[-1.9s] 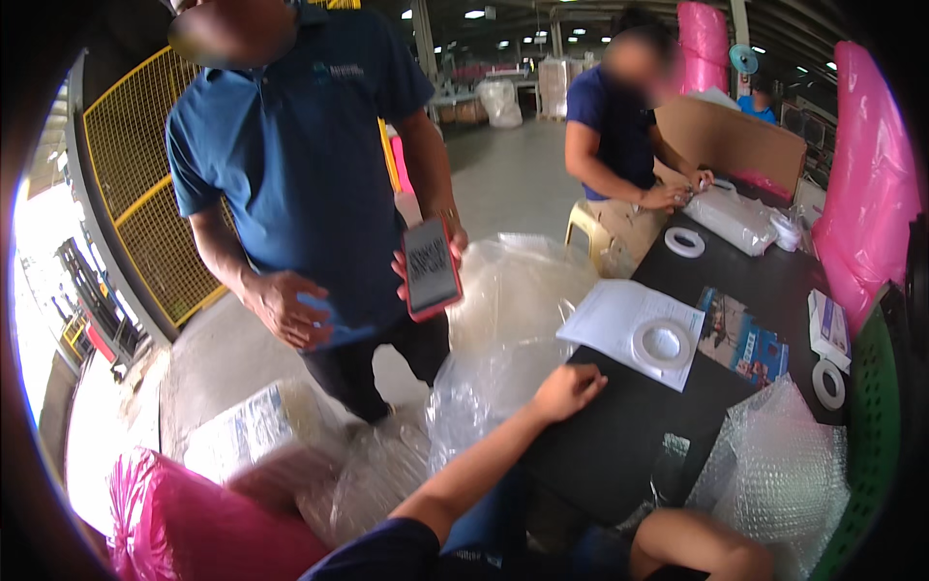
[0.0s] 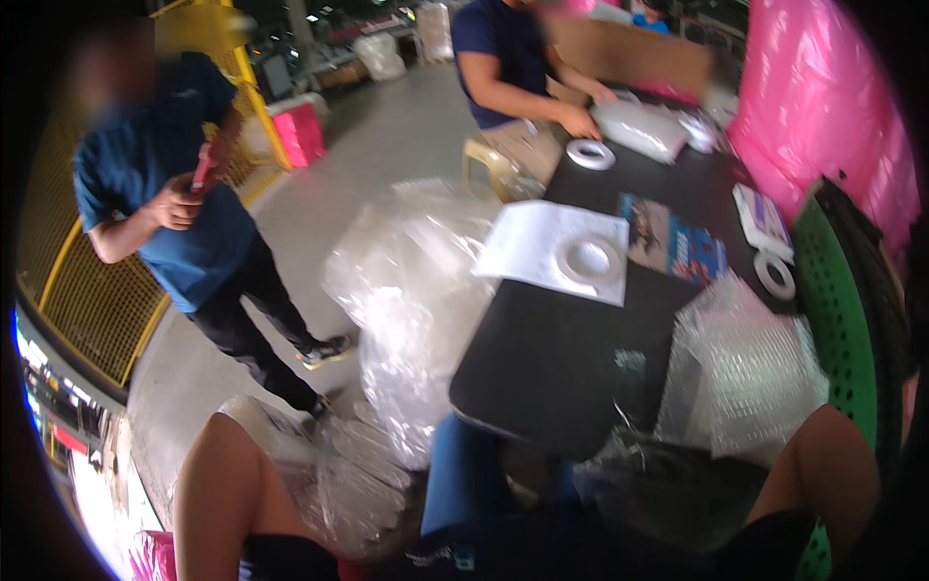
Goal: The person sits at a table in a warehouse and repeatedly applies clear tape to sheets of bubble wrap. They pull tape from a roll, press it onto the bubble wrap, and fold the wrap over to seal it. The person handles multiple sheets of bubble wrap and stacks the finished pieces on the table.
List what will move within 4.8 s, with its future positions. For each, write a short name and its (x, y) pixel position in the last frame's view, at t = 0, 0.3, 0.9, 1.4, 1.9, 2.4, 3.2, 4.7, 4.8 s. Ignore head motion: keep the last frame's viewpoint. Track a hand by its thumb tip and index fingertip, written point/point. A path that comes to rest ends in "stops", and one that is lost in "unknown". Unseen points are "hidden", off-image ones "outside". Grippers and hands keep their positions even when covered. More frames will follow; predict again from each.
white tape roll: (588, 261) (588, 261) (588, 261) (588, 261) (588, 266) (608, 304) (613, 393) (636, 390) (637, 388)
bubble wrap sheet: (758, 378) (758, 378) (736, 366) (527, 397) (520, 386) (497, 406) stops

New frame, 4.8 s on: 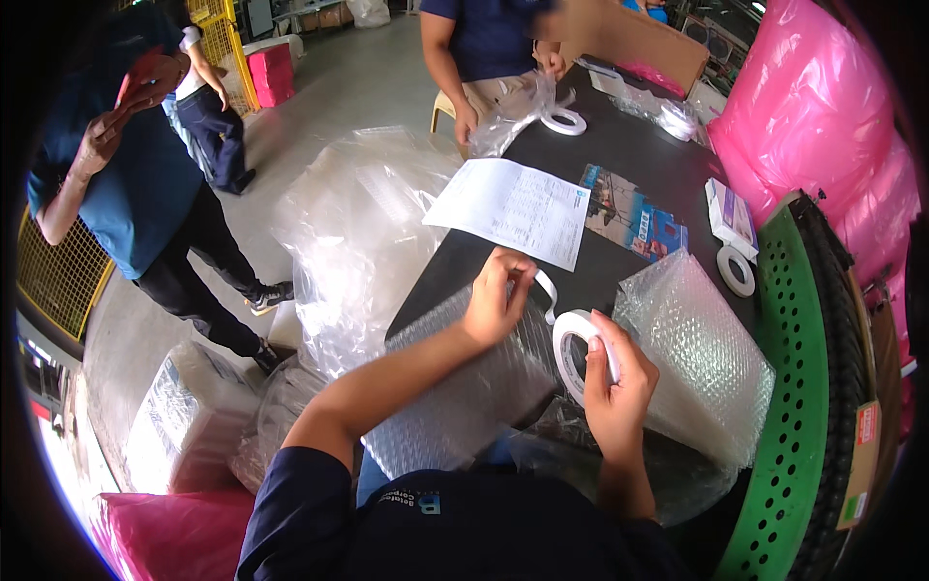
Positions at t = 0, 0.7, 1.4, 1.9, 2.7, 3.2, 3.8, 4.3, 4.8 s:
white tape roll: (585, 359) (595, 401) (582, 432) hidden hidden hidden (609, 441) stops
bubble wrap sheet: (457, 392) (457, 392) (457, 392) (457, 392) (457, 392) (457, 392) (457, 392) (457, 392) (423, 348)
left hand: (526, 275)/(523, 266) (544, 257)/(543, 231) (530, 267)/(536, 233) (497, 267)/(506, 238) (497, 268)/(500, 237) (497, 268)/(501, 238) (499, 269)/(506, 238) (519, 307)/(497, 273) (541, 350)/(498, 277)
right hand: (595, 344)/(594, 319) (602, 380)/(602, 360) (580, 424)/(581, 390) (559, 429)/(564, 401) (555, 403)/(569, 410) (567, 399)/(572, 402) stops

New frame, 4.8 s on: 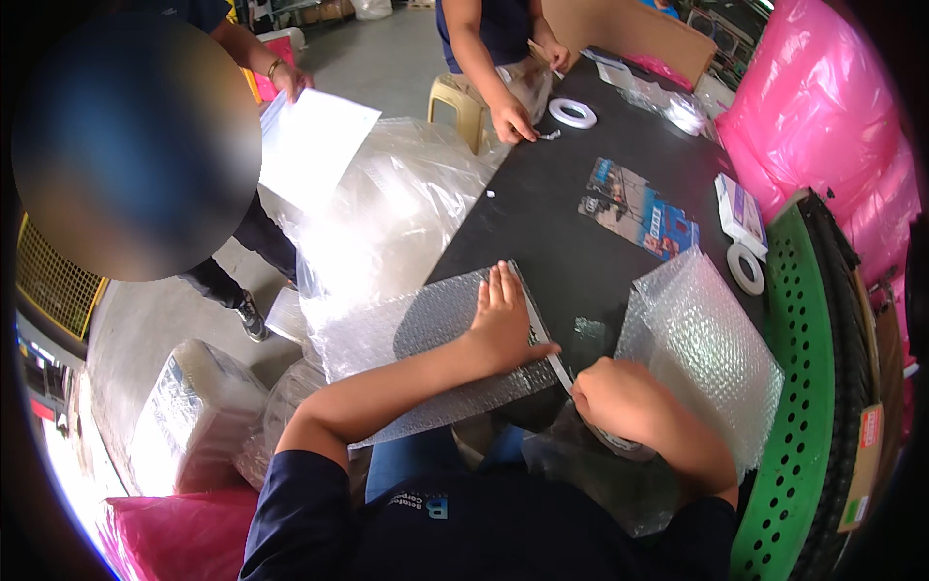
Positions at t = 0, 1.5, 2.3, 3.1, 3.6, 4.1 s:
white tape roll: (621, 439) (584, 321) (580, 320) (569, 348) (575, 365) (547, 365)
bubble wrap sheet: (436, 352) (392, 308) (404, 311) (462, 254) (555, 246) (555, 246)
bubble wrap sheet: (708, 349) (708, 349) (708, 349) (708, 349) (721, 361) (682, 282)
left hand: (552, 348)/(509, 273) (512, 311)/(514, 305) (498, 317)/(513, 313) (524, 259)/(548, 261) (694, 336)/(671, 275) (543, 177)/(524, 169)
right hand: (584, 396)/(588, 399) (525, 316)/(529, 316) (529, 320)/(533, 318) (519, 388)/(533, 348) (510, 395)/(525, 361) (572, 360)/(584, 335)

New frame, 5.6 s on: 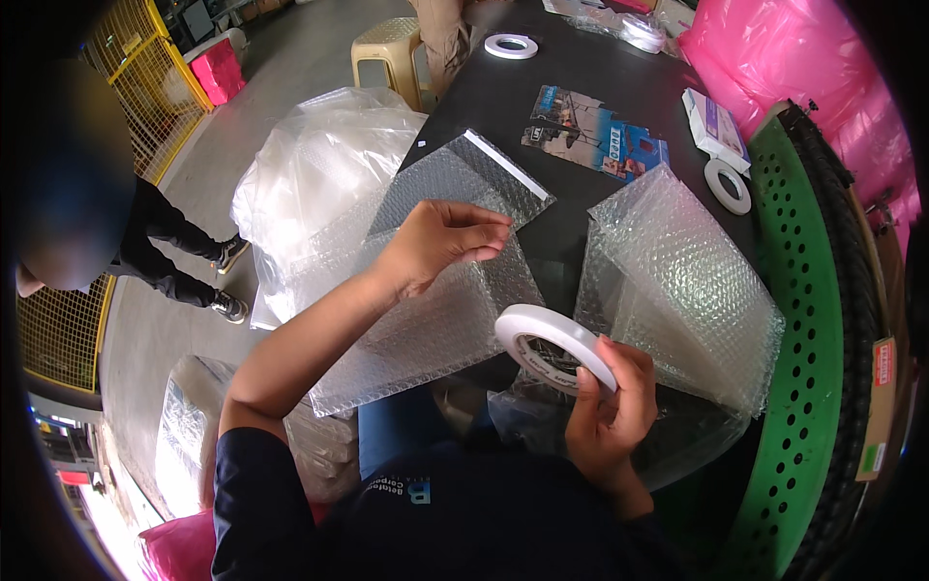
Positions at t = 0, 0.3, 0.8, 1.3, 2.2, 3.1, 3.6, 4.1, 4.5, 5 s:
white tape roll: (556, 350) (581, 331) (570, 365) (579, 392) (590, 428) (586, 436) (571, 367) (572, 360) (561, 363) (562, 368)
bubble wrap sheet: (414, 320) (414, 320) (414, 320) (414, 320) (414, 320) (413, 297) (368, 300) (358, 306) (361, 300) (365, 295)
left hand: (500, 228)/(503, 224) (494, 269)/(485, 301) (480, 227)/(474, 200) (481, 203)/(478, 176) (482, 205)/(479, 173) (536, 300)/(502, 219) (487, 293)/(500, 284) (502, 293)/(508, 284) (505, 285)/(508, 276) (490, 305)/(503, 295)
right hand: (586, 369)/(600, 342) (607, 361)/(633, 335) (577, 378)/(581, 335) (549, 394)/(560, 377) (550, 380)/(571, 378) (549, 383)/(569, 378) (539, 325)/(539, 307) (550, 303)/(542, 291) (523, 301)/(526, 296) (543, 290)/(551, 294)

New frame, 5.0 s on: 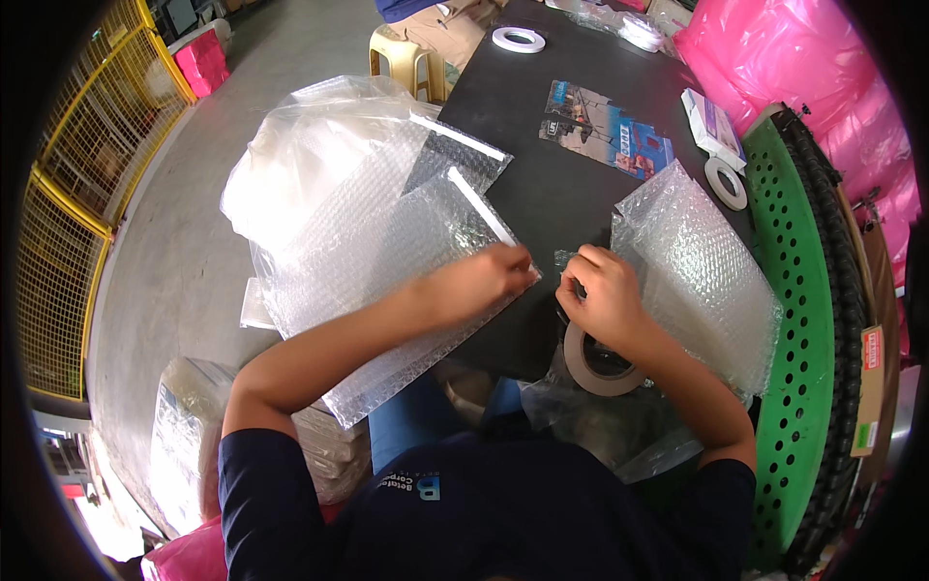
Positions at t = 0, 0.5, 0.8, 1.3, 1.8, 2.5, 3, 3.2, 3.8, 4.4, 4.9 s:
white tape roll: (605, 354) (601, 364) (616, 364) (616, 364) (616, 364) (642, 346) (609, 342) (621, 360) (622, 359) (634, 355) (635, 354)
bubble wrap sheet: (395, 288) (411, 305) (432, 300) (433, 182) (493, 204) stops
bubble wrap sheet: hidden hidden (530, 333) (619, 299) (553, 294) (437, 312) stops
left hand: (516, 296)/(529, 286) (460, 307)/(398, 212) (439, 252)/(422, 237) (414, 119)/(382, 124) (506, 293)/(533, 228) (462, 278)/(471, 255) (530, 274)/(532, 275) (471, 185)/(462, 190) (465, 180)/(458, 178) (463, 178)/(459, 163) (536, 257)/(472, 180)
right hand: (569, 280)/(580, 285) (564, 318)/(553, 273) (570, 277)/(564, 236) (717, 314)/(706, 310) (693, 250)/(678, 231) (657, 336)/(667, 312) (606, 340)/(613, 311) (620, 353)/(612, 323) (609, 332)/(601, 326) (614, 316)/(610, 321) (612, 313)/(607, 315)

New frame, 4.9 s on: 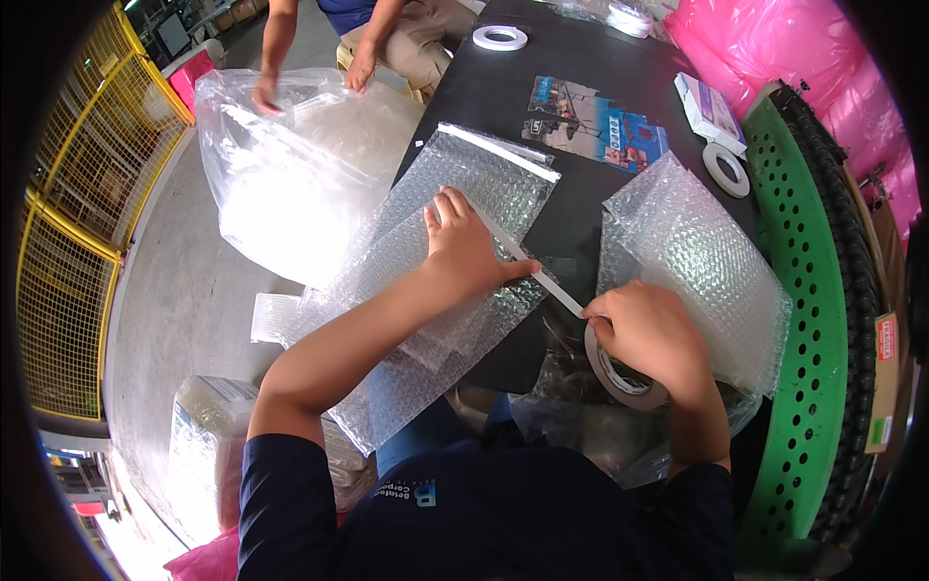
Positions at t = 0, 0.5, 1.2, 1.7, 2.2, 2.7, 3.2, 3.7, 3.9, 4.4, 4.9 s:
white tape roll: (626, 365) (627, 364) (631, 353) (618, 363) (600, 397) (600, 397) (600, 397) hidden hidden hidden hidden
bubble wrap sheet: (414, 327) (405, 319) (399, 326) (394, 329) (390, 319) (394, 309) stops
left hand: (525, 264)/(454, 190) (512, 311)/(532, 294) (524, 302)/(518, 257) (527, 317)/(471, 211) (517, 313)/(477, 215) (507, 320)/(486, 219) (497, 334)/(486, 219) (499, 334)/(486, 218) (501, 334)/(485, 217) (509, 326)/(485, 217) (514, 278)/(503, 232)
right hand: (603, 321)/(599, 323) (601, 323)/(596, 321) (552, 309)/(552, 302) (574, 292)/(569, 276) (560, 332)/(549, 303) (577, 328)/(569, 298) (533, 372)/(528, 361) (531, 370)/(525, 354) (530, 365)/(527, 348) (528, 354)/(528, 341) (529, 352)/(529, 340)

